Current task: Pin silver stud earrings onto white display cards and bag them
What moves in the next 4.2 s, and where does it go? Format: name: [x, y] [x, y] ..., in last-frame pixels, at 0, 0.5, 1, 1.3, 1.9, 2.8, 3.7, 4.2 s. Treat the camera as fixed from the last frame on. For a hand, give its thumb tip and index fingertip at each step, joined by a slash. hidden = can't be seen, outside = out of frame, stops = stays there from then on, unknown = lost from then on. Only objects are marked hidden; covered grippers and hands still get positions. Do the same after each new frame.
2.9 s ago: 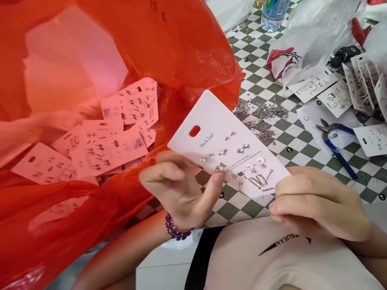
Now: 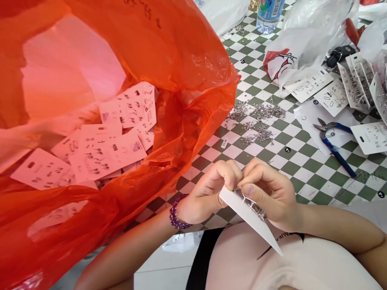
white display card with silver earrings: [251, 218] [248, 217] [246, 218] [247, 217] [249, 214] [248, 221] [247, 223] [263, 231]
left hand: [234, 199]/[227, 195] [233, 196]/[228, 192] [234, 197]/[228, 190] [234, 196]/[228, 191] [237, 195]/[231, 193] [235, 198]/[229, 196] [238, 199]/[232, 194] [243, 207]/[242, 209]
right hand: [242, 189]/[243, 196] [240, 182]/[239, 190] [243, 183]/[239, 187] [243, 185]/[239, 187] [244, 188]/[238, 187] [241, 190]/[240, 191] [239, 193]/[241, 197] [258, 207]/[255, 201]

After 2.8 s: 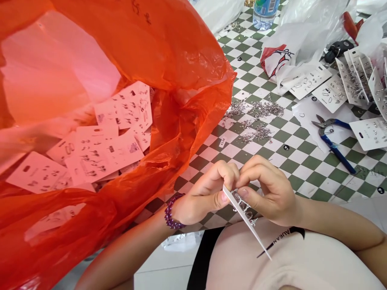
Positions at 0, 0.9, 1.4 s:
white display card with silver earrings: [246, 221] [245, 223] [261, 231]
left hand: [233, 198]/[226, 196] [237, 199]/[231, 194] [241, 207]/[240, 209]
right hand: [239, 190]/[238, 190] [237, 192]/[239, 196] [256, 206]/[253, 201]

